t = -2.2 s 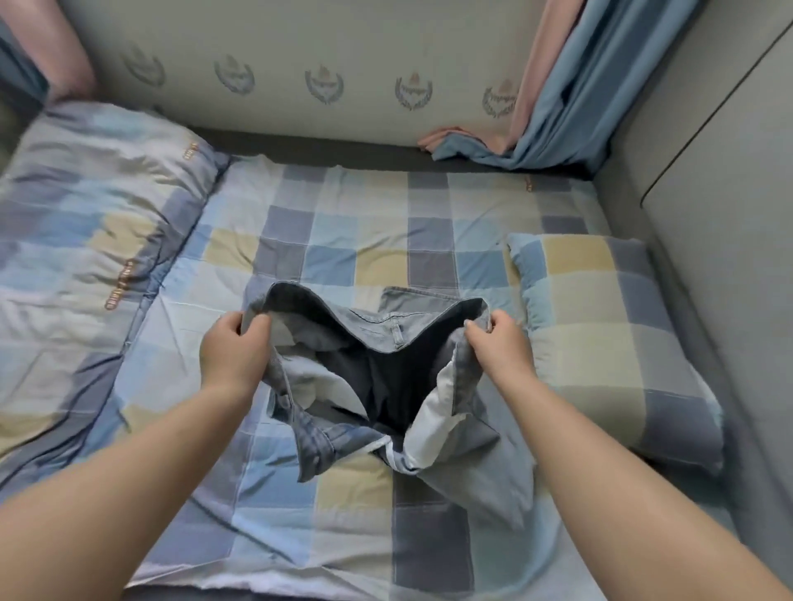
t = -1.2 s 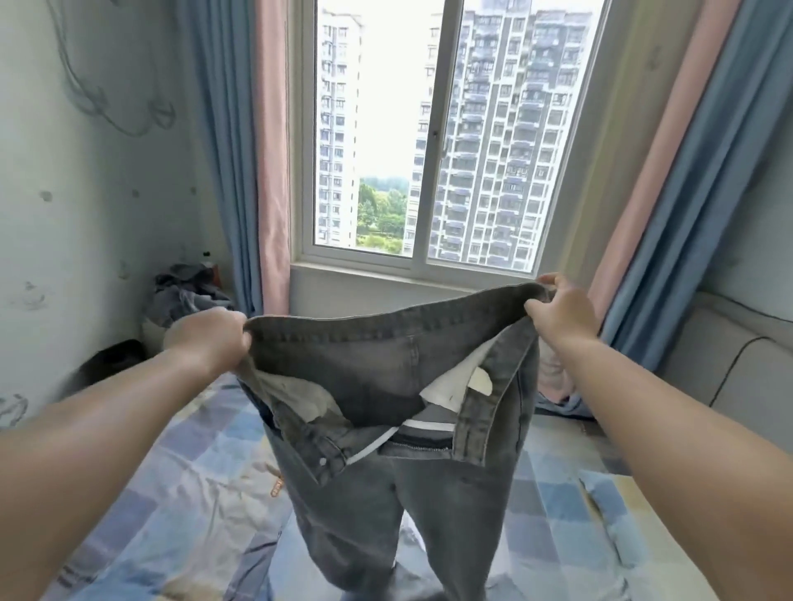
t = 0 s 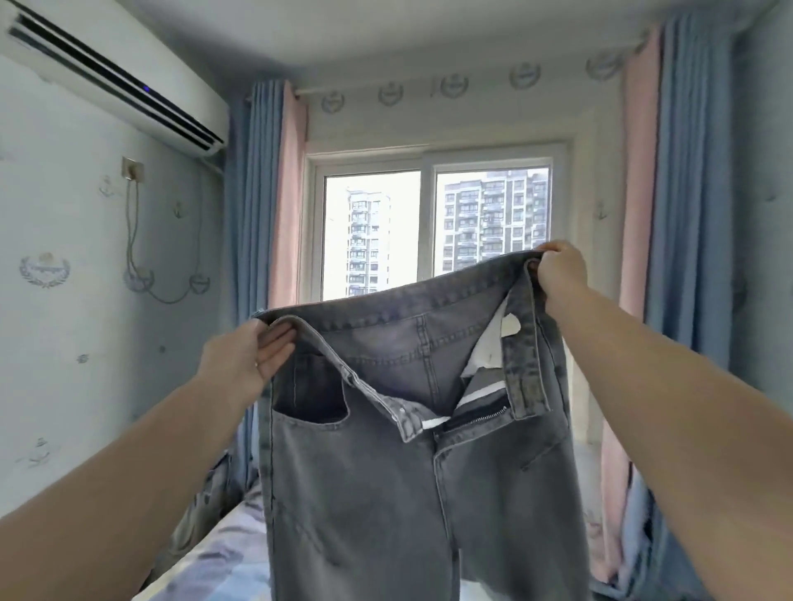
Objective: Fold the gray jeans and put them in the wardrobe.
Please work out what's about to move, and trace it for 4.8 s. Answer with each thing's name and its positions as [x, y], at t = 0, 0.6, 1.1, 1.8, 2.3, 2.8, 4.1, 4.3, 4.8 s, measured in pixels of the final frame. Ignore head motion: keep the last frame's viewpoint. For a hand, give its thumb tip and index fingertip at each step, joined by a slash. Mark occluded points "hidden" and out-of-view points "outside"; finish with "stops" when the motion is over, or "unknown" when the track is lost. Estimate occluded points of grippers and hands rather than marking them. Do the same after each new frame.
gray jeans: [428, 465] outside outside outside outside outside outside outside outside
left hand: [266, 326]/[279, 320] outside outside outside outside outside outside outside outside
right hand: [550, 267]/[531, 251] [346, 436]/[325, 434] [194, 530]/[184, 527] outside outside outside outside outside outside

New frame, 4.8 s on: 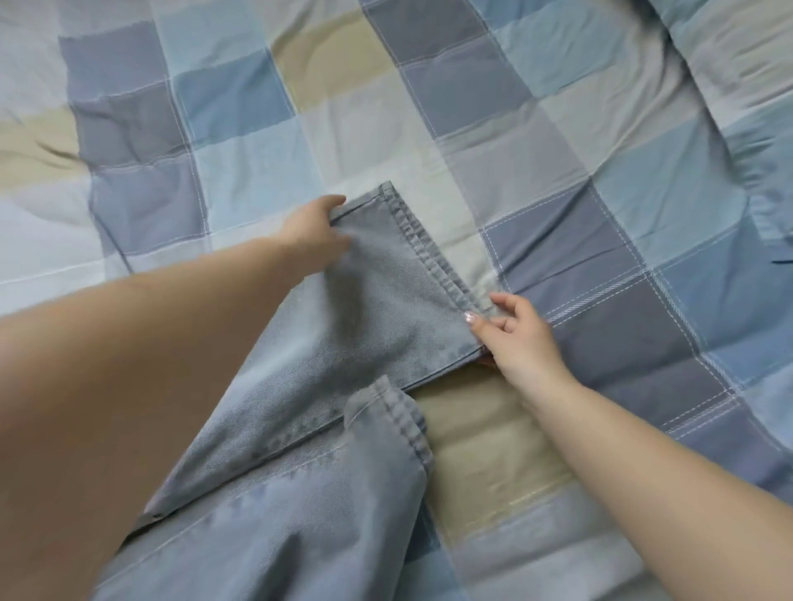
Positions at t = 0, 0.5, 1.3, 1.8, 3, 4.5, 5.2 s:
gray jeans: [285, 397] [212, 544] [221, 583] [361, 539] outside outside outside
left hand: [343, 233]/[342, 199] [387, 427]/[380, 395] [427, 435]/[425, 400] [530, 386]/[534, 348] outside outside outside
right hand: [459, 312]/[479, 293] [404, 531]/[409, 509] outside outside/[631, 556] outside outside outside

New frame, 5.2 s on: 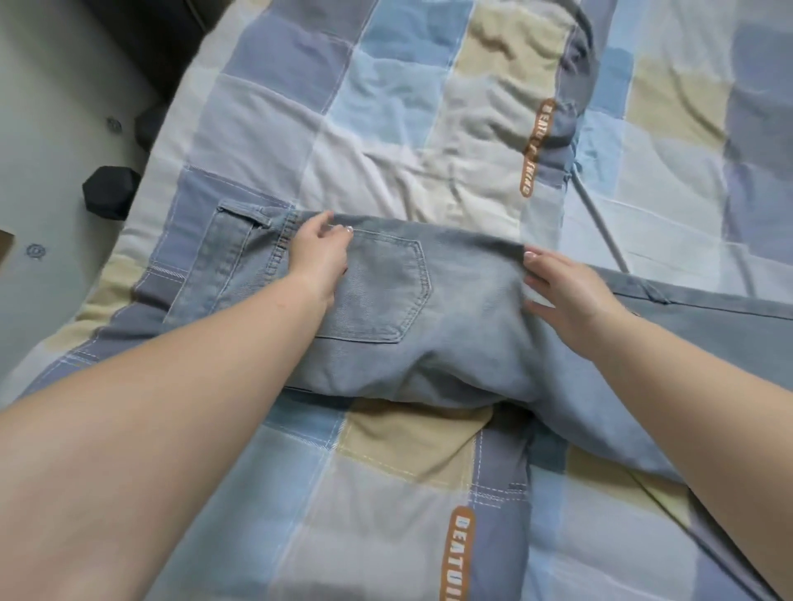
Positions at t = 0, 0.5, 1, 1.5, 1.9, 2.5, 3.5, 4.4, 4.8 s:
gray jeans: [477, 322] [590, 353] [768, 435] outside outside outside [782, 390] [566, 344] [535, 329]
left hand: [347, 228]/[334, 211] [662, 400]/[669, 391] outside outside outside outside outside [570, 431]/[573, 389] [514, 413]/[517, 373]
right hand: [523, 255]/[520, 246] outside outside outside outside outside outside [655, 428]/[661, 437] [585, 398]/[575, 391]

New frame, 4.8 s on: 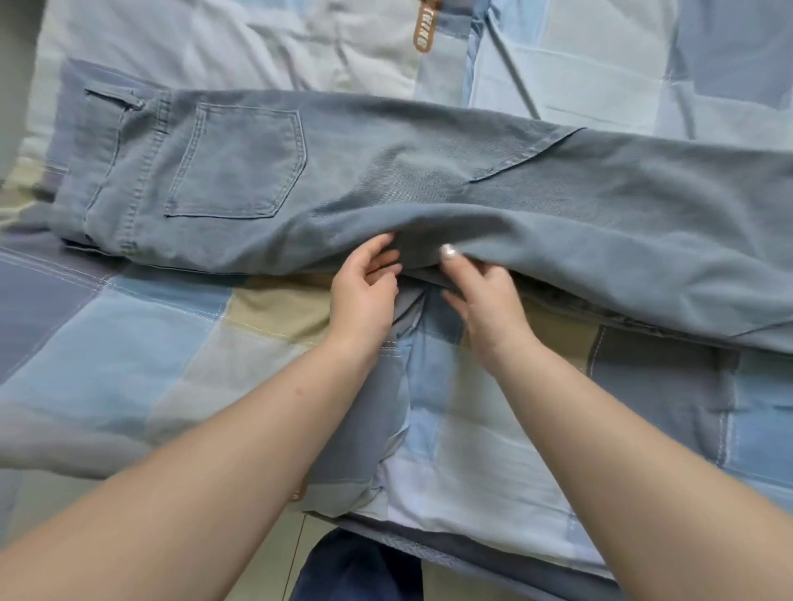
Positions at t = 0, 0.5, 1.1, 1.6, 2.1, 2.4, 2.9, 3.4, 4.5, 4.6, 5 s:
gray jeans: [428, 198] [419, 208] [387, 219] [399, 234] [411, 248] [408, 252] [354, 255] [321, 244] [771, 275] outside [792, 278]
left hand: [385, 275]/[389, 236] [336, 289]/[346, 274] [305, 272]/[296, 263] [308, 292]/[298, 284] [278, 287]/[274, 284] [268, 283]/[264, 280] [172, 229]/[181, 233] [87, 171]/[109, 154] outside outside outside
right hand: [439, 245]/[438, 244] [356, 286]/[358, 283] [341, 293]/[346, 306] [388, 328]/[379, 363] [383, 352]/[381, 389] [341, 378]/[347, 432] [319, 146]/[329, 110] [252, 144]/[287, 111] outside outside outside

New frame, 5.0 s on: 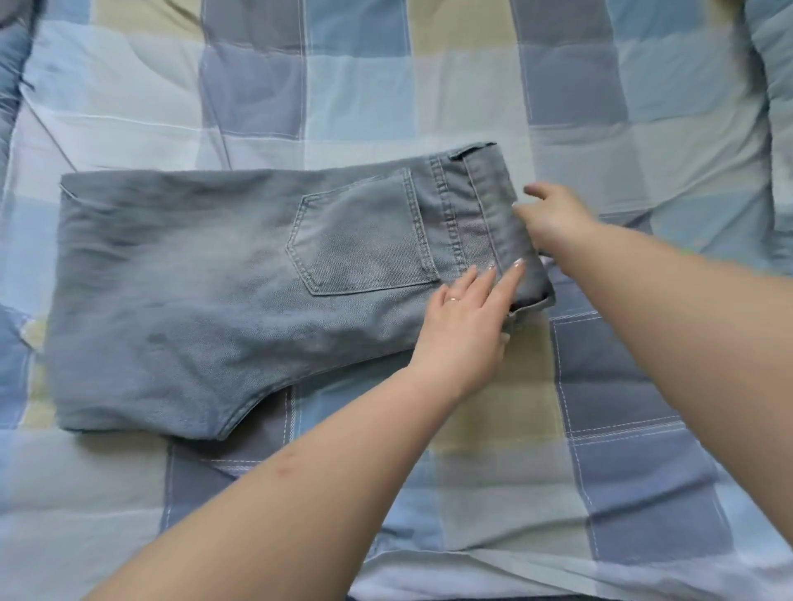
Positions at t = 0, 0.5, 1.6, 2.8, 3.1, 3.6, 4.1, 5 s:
gray jeans: [291, 279] [300, 281] [301, 236] [433, 250] [427, 259] [428, 391] [431, 391] [439, 402]
left hand: [498, 325]/[513, 256] [205, 309]/[170, 262] [237, 195]/[234, 158] [345, 244]/[316, 253] [346, 277]/[341, 279] [368, 520]/[362, 530] [273, 476]/[263, 483] [357, 438]/[346, 394]
right hand: [506, 204]/[507, 194] [260, 281]/[291, 236] [299, 168]/[247, 202] [476, 334]/[467, 353] [433, 314]/[439, 325] [531, 437]/[565, 415] [478, 551]/[505, 549] [471, 439]/[484, 401]

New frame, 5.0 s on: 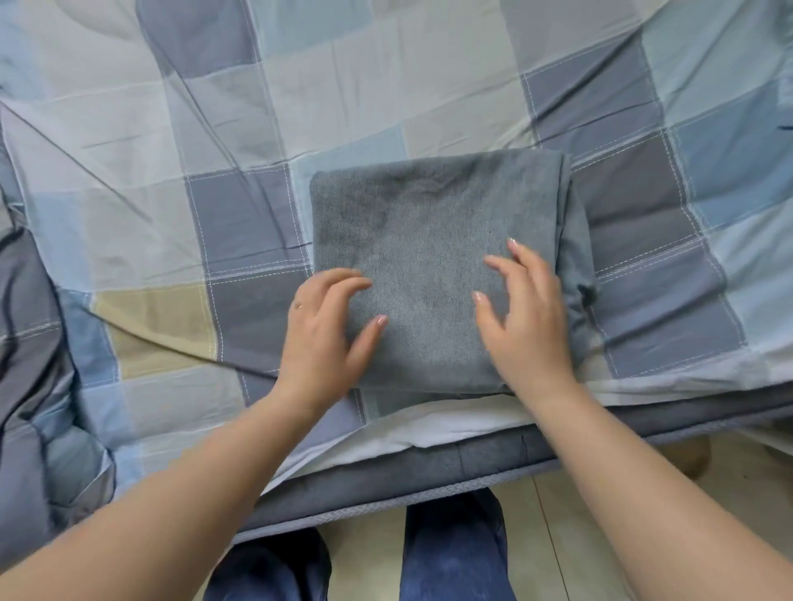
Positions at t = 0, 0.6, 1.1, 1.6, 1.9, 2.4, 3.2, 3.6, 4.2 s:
gray jeans: [446, 273] [446, 273] [446, 273] [447, 274] [444, 275] [477, 481] hidden hidden hidden
left hand: [381, 312]/[363, 281] [407, 230]/[368, 169] [416, 335]/[395, 283] [350, 285]/[335, 284] [361, 281]/[361, 282] [381, 469]/[374, 386] unknown
right hand: [480, 292]/[488, 260] [459, 228]/[498, 171] [449, 308]/[466, 257] [539, 289]/[581, 266] [502, 276]/[516, 265] [564, 495]/[574, 478] unknown

